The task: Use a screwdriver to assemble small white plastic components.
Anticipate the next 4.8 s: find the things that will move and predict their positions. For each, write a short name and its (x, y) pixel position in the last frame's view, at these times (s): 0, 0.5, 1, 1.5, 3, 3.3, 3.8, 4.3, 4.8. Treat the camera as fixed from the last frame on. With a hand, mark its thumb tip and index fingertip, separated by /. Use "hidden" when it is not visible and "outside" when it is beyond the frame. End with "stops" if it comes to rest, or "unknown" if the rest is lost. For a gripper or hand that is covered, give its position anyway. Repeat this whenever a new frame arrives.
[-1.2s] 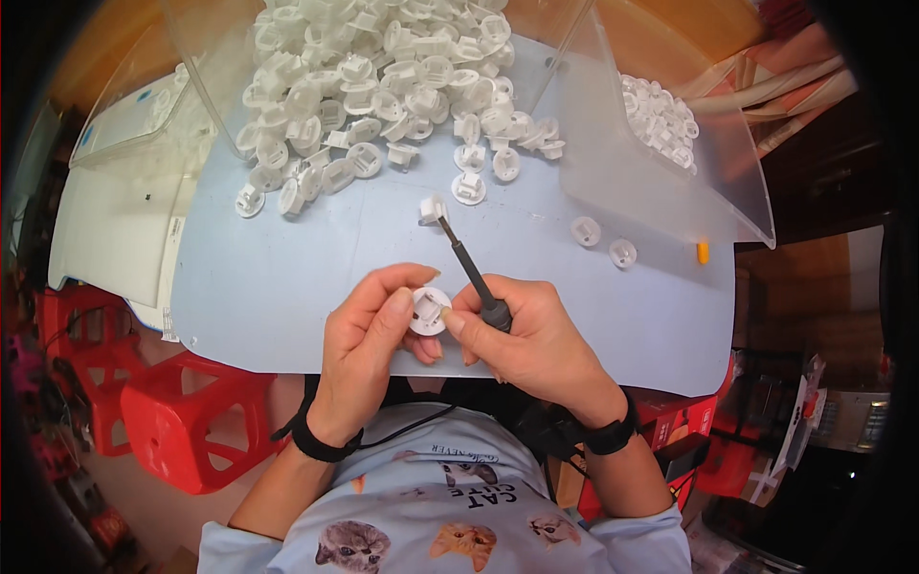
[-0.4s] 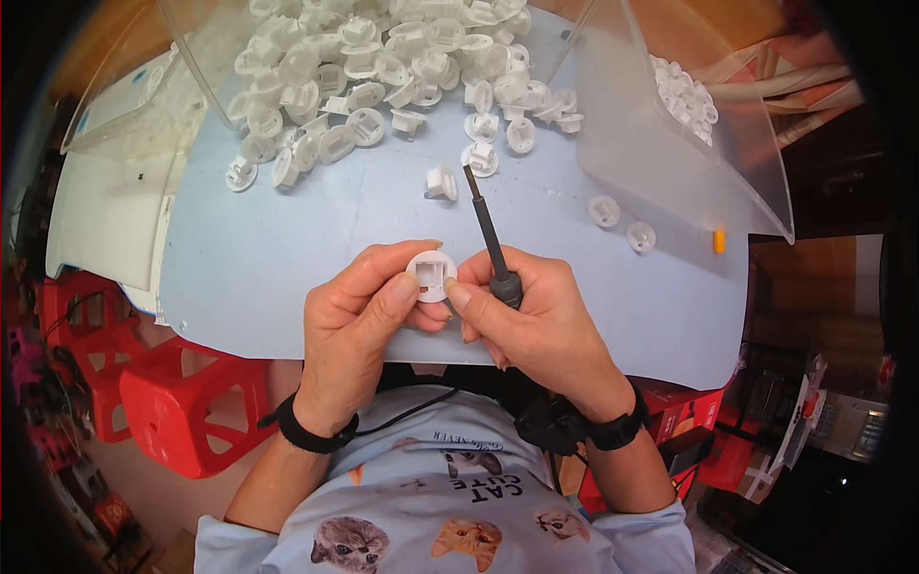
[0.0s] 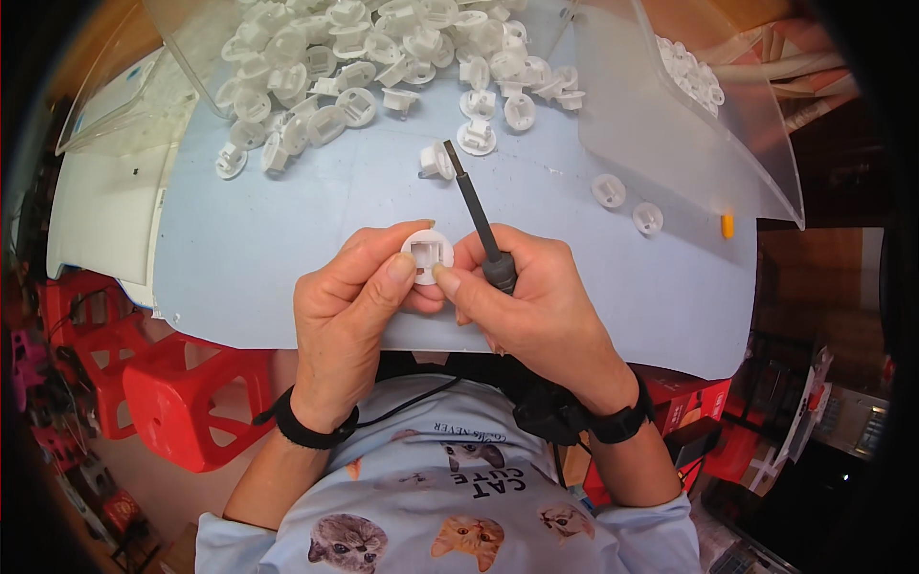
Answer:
round white plastic component: (427, 257) (428, 256) (428, 259) (434, 268) (440, 293) (437, 295) (439, 278) (438, 269) (430, 259)
dark gray screwdriver: (482, 230) (475, 225) (469, 226) (466, 243) (434, 313) (436, 310) (494, 251) (478, 241) (485, 250)
left hand: (404, 259)/(425, 229) (409, 261)/(426, 224) (409, 261)/(425, 225) (433, 281)/(439, 238) (420, 299)/(453, 253) (419, 300)/(460, 257) (418, 272)/(440, 241) (421, 268)/(440, 237) (409, 255)/(427, 228)
right hand: (452, 273)/(464, 289) (448, 269)/(460, 283) (447, 270)/(457, 280) (459, 286)/(467, 286) (455, 322)/(476, 321) (450, 324)/(475, 318) (462, 293)/(464, 285) (457, 278)/(467, 282) (473, 288)/(484, 283)

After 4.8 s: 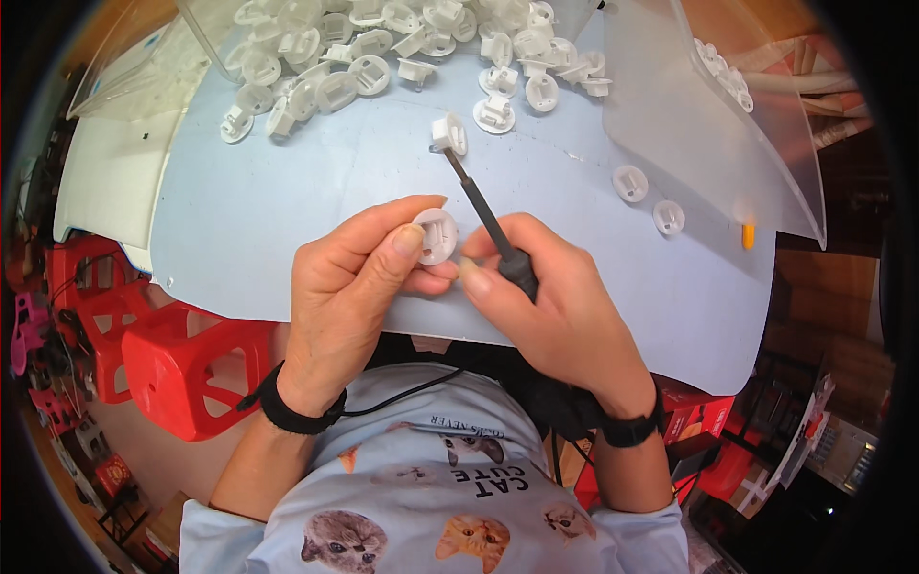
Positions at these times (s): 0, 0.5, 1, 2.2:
dark gray screwdriver: (494, 232) (512, 305) (506, 300) (486, 300)
left hand: (411, 231)/(434, 205) (403, 222)/(428, 198) (411, 226)/(429, 196) (396, 220)/(423, 196)
right hand: (477, 272)/(490, 267) (527, 336)/(532, 320) (519, 328)/(527, 315) (501, 327)/(502, 315)

